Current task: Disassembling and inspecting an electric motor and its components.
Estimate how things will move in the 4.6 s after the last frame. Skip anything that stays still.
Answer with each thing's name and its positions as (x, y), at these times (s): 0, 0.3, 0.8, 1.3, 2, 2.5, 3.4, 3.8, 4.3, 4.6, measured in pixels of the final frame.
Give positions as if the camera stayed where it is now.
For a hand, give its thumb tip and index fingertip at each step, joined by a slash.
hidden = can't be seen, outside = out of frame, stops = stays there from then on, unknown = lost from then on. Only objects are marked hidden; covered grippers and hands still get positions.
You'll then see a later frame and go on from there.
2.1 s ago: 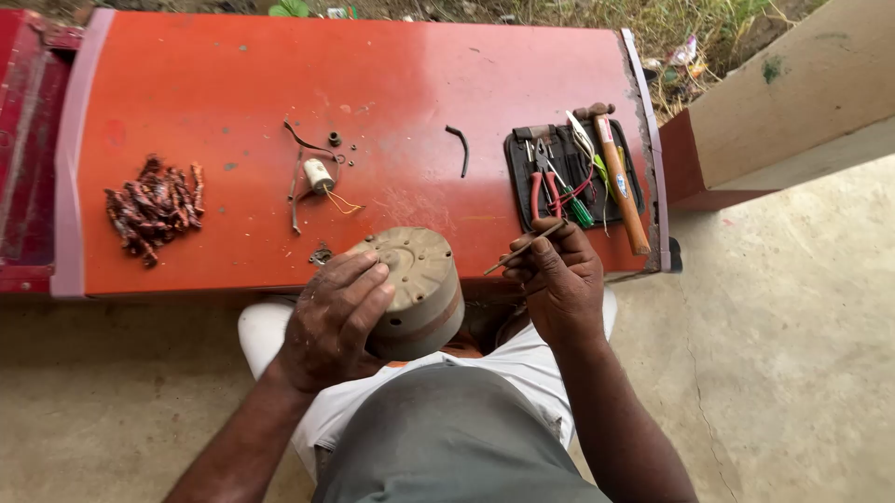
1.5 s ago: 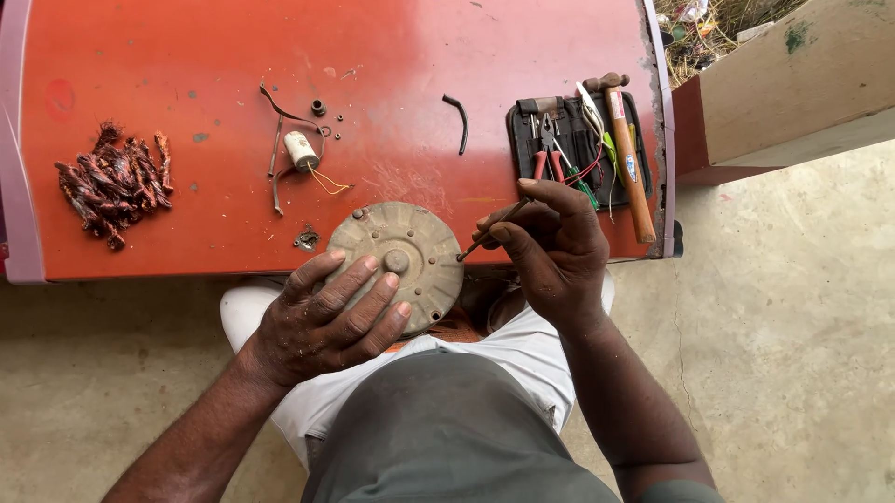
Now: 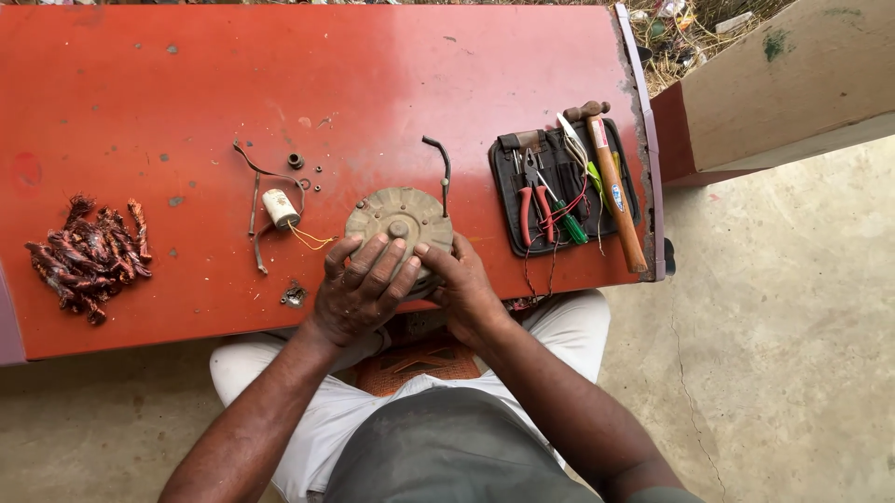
grey cylindrical electric motor: (399, 240) (411, 221) (414, 203) (410, 206) (416, 205) (416, 207) (412, 206) (411, 206) (416, 202) (427, 198)
left hand: (408, 278)/(415, 263) (420, 291)/(413, 259) (381, 237)/(364, 216) (367, 257)/(354, 246) (362, 260)/(363, 255) (360, 253)/(357, 246) (382, 237)/(380, 230) (388, 232)/(383, 226) (421, 253)/(388, 214) (431, 241)/(390, 199)
right hand: (424, 245)/(418, 231) (416, 242)/(458, 192) (401, 239)/(454, 172) (402, 246)/(448, 179) (400, 244)/(446, 197) (402, 246)/(446, 198) (392, 247)/(443, 199) (396, 247)/(443, 201) (397, 243)/(446, 200) (413, 242)/(446, 208)

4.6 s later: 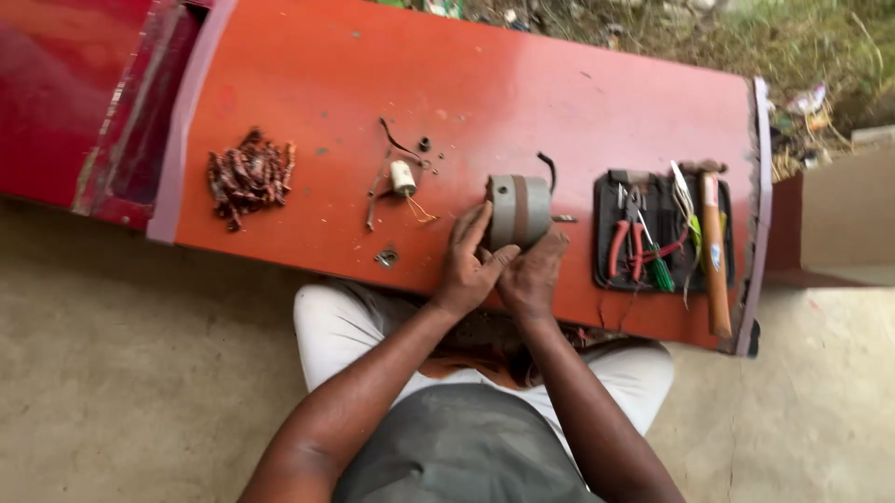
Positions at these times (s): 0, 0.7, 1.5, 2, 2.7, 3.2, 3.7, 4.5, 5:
grey cylindrical electric motor: (519, 212) (511, 220) (532, 215) (510, 232) (496, 211) stops
small metal nut: (435, 172) (435, 172) hidden hidden hidden (531, 225) stops
left hand: (514, 250)/(487, 204) (536, 255)/(483, 202) (528, 255)/(489, 212) (531, 261)/(477, 211) (516, 247)/(472, 197) stops
right hand: (494, 249)/(533, 225) (540, 276)/(548, 231) (437, 187)/(435, 172) (445, 171)/(453, 163) (553, 236)/(551, 230) (536, 225)/(535, 218) (534, 228)/(535, 220) (530, 228)/(532, 226) (532, 221)/(528, 227)

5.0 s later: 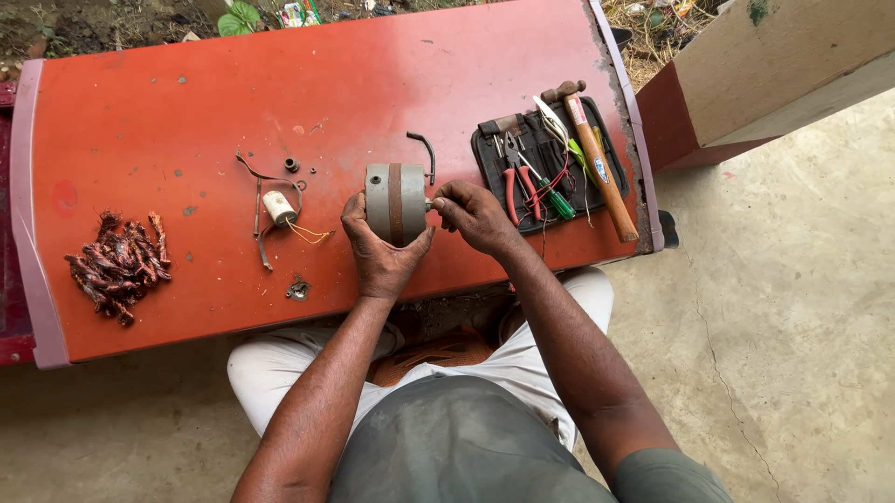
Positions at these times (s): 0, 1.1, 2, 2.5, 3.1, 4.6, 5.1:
right hand: (435, 200)/(437, 206) (439, 203)/(438, 208) (437, 205)/(437, 208) (445, 208)/(445, 203) (449, 210)/(448, 198) (445, 218)/(442, 212) (442, 221)/(441, 219)

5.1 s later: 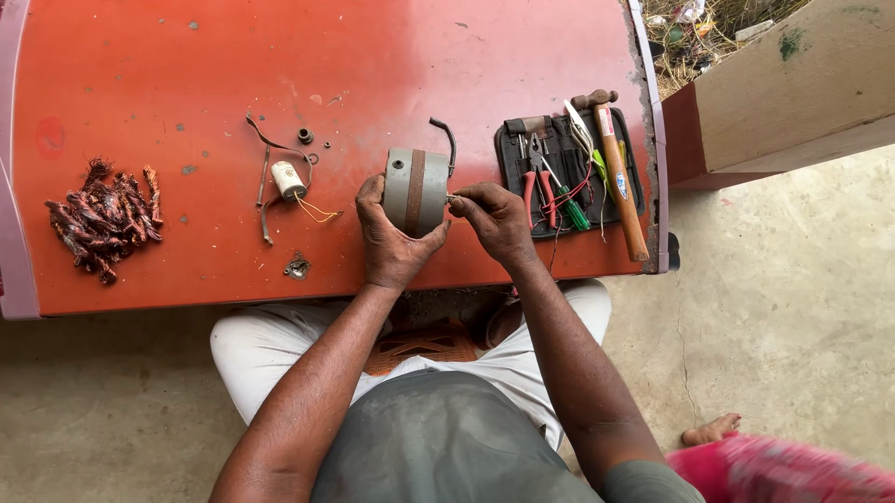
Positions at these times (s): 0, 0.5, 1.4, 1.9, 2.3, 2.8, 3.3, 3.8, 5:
right hand: (458, 202)/(456, 200) (462, 187)/(454, 214) (460, 187)/(457, 214) (458, 188)/(458, 216) (455, 197)/(452, 205) (457, 195)/(456, 206) (466, 192)/(458, 209) (468, 189)/(468, 222) (459, 197)/(457, 208)

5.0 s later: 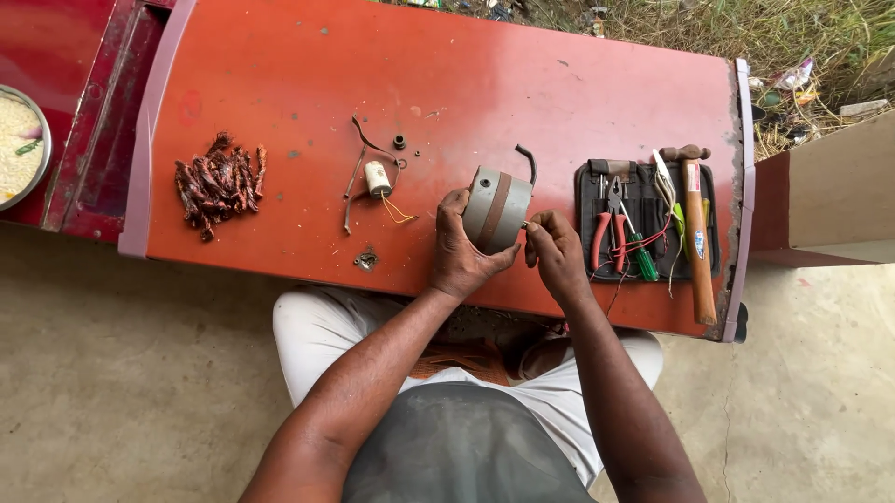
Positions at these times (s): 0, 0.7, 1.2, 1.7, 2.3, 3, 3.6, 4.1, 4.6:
left hand: (515, 246)/(471, 196) (511, 241)/(466, 196) (493, 226)/(470, 197) (490, 225)/(465, 200) (492, 224)/(469, 199) (491, 225)/(468, 198) (495, 224)/(472, 201) (502, 219)/(477, 198) (427, 239)/(414, 218)
right hand: (535, 221)/(531, 231) (534, 215)/(528, 241) (534, 215)/(527, 221) (537, 210)/(529, 224) (532, 204)/(526, 237) (530, 206)/(527, 239) (535, 212)/(529, 226) (532, 200)/(543, 194) (489, 200)/(510, 169)

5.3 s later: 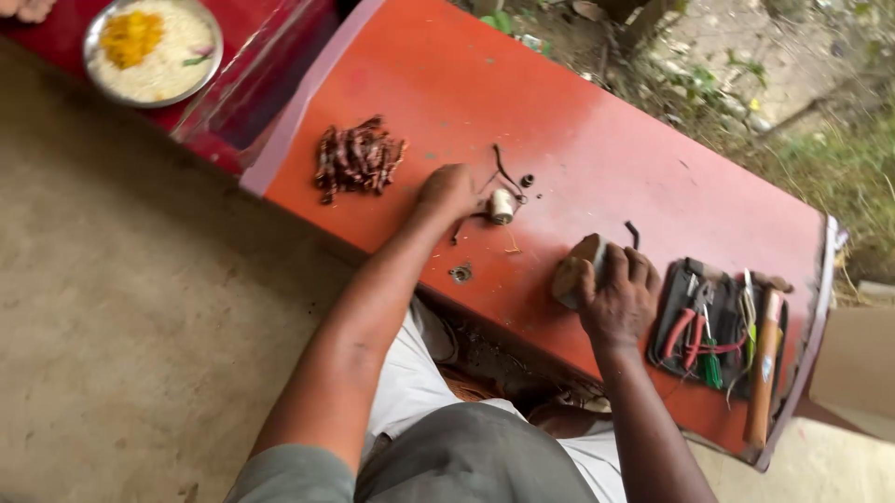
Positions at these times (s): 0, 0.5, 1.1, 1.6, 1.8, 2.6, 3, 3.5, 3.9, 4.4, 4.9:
long thin metal bolt: (487, 183) (443, 166) (503, 262) (537, 250) (532, 250) (529, 253) (534, 255) (540, 250) (541, 250) (521, 249) (494, 244)
left hand: (483, 199)/(466, 189) (439, 183)/(429, 182) (479, 261)/(484, 258) (510, 242)/(516, 241) (508, 240)/(512, 240) (509, 248)/(511, 250) (508, 241)/(510, 246) (518, 236)/(519, 242) (519, 236)/(520, 244) (493, 236)/(496, 242) (472, 235)/(474, 244)
right hand: (582, 263)/(610, 245) (580, 259)/(612, 241) (570, 304)/(627, 250) (559, 302)/(615, 249) (557, 308)/(613, 252) (567, 315)/(619, 259) (560, 317)/(617, 262) (558, 318)/(613, 262) (558, 318)/(612, 262) (562, 314)/(615, 255) (560, 312)/(608, 254)

